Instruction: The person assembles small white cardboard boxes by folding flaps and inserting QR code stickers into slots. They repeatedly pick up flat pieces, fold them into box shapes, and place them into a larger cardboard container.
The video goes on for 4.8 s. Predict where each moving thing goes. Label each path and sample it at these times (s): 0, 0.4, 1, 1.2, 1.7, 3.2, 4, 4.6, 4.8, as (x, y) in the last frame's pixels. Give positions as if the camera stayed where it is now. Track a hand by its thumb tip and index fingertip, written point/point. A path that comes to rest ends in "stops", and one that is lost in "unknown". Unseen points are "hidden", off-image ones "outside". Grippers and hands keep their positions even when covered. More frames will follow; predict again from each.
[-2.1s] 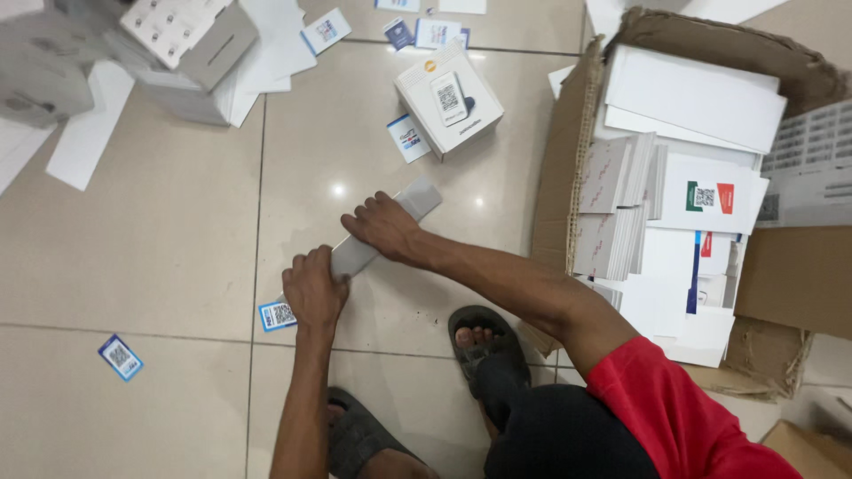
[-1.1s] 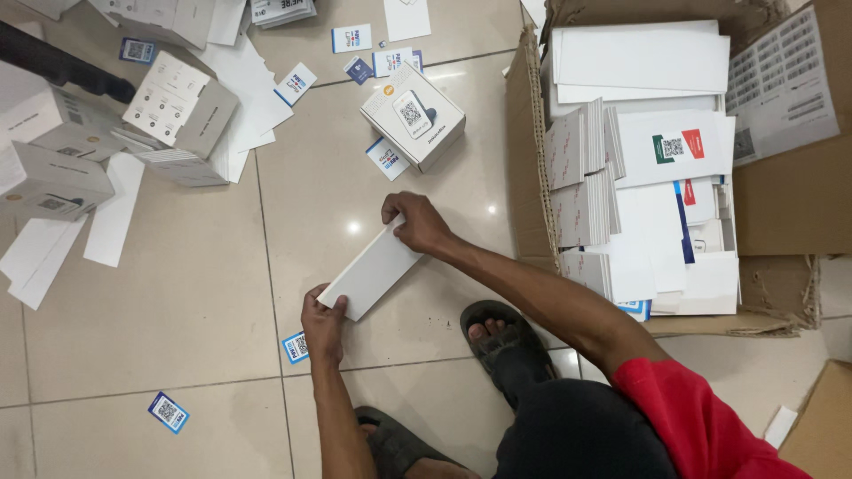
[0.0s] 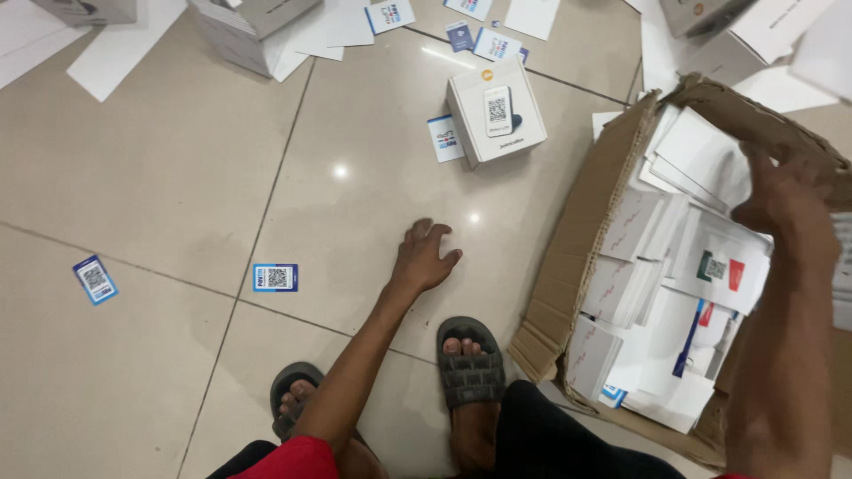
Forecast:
stack of folded white QR stands: (240, 47) (240, 47) (240, 47) (214, 35) (236, 66) (336, 229) (666, 347) (684, 449) (614, 417)
white Jio box with QR picture: (497, 113) (497, 113) (475, 125) (481, 122) (469, 117) (495, 187) stops
white box with printed icons: (266, 13) (266, 13) (266, 13) (266, 13) outside (276, 84) stops
left hand: (457, 255)/(445, 231) (392, 222)/(352, 184) (218, 58)/(109, 39) (203, 45)/(102, 4) (215, 71)/(138, 55) (327, 289)/(282, 248) (555, 413)/(561, 303) (557, 418)/(568, 379) (554, 437)/(566, 376)
right hand: (744, 212)/(746, 137) (466, 130)/(467, 77) (350, 98)/(364, 60) (361, 96)/(374, 65) (368, 90)/(382, 67) (372, 214)/(366, 203) (748, 387)/(765, 374) (748, 457)/(751, 446) (664, 423)/(671, 410)

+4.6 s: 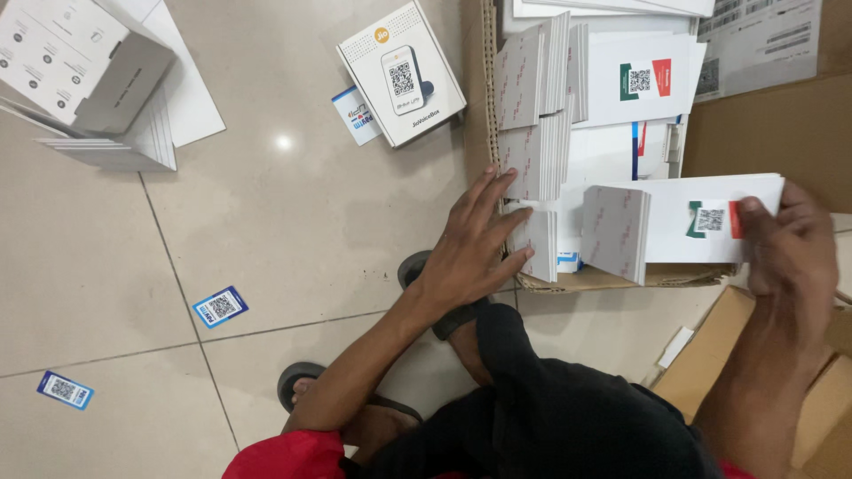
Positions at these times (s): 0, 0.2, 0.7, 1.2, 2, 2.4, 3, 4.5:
stack of folded white QR stands: (679, 224) (602, 230) (558, 193) stops
stack of folded white QR stands: (120, 150) (120, 150) (120, 150) (120, 150) (126, 121) (146, 123) (206, 148) (663, 98)
left hand: (528, 257)/(524, 215) (533, 276)/(522, 213) (466, 227)/(443, 163) (217, 149)/(133, 136) (123, 155)/(38, 148) (130, 175)/(77, 157) (215, 201)/(115, 192) (472, 166)/(469, 129)
right hand: (738, 196)/(738, 185) (647, 208)/(651, 192) (466, 180)/(471, 125) (218, 140)/(164, 113) (140, 92)/(113, 47) (135, 87)/(157, 56) (232, 118)/(219, 97) (710, 89)/(728, 69)

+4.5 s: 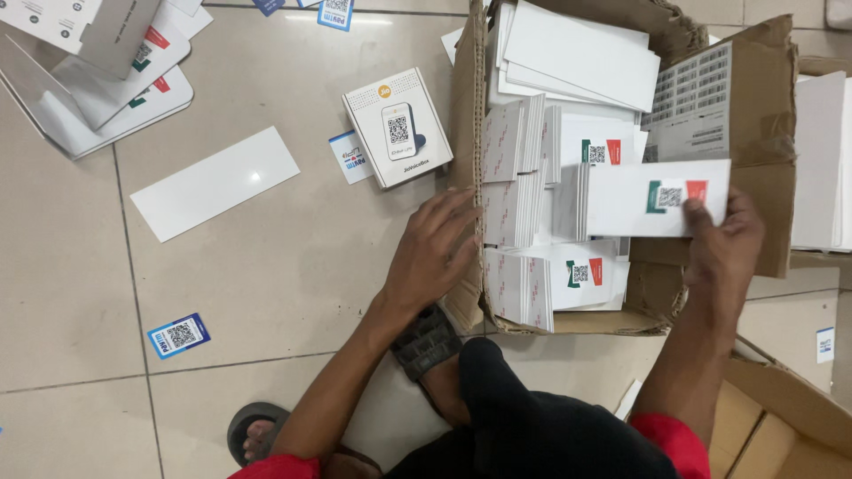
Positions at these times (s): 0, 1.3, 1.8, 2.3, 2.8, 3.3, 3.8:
stack of folded white QR stands: (646, 200) (499, 122) hidden hidden hidden hidden hidden
stack of folded white QR stands: (113, 90) (113, 90) (113, 90) (62, 81) (104, 122) (111, 146) (98, 158)
left hand: (480, 243)/(480, 209) (248, 225)/(219, 211) (138, 158)/(48, 161) (70, 124)/(14, 114) (87, 150)/(55, 147) (131, 186)/(71, 172) (114, 185)/(67, 164)
right hand: (686, 198)/(700, 184) (355, 149)/(350, 144) (183, 132)/(160, 114) (125, 69)/(80, 20) (181, 135)/(145, 102) (175, 137)/(164, 116) (162, 141)/(140, 132)

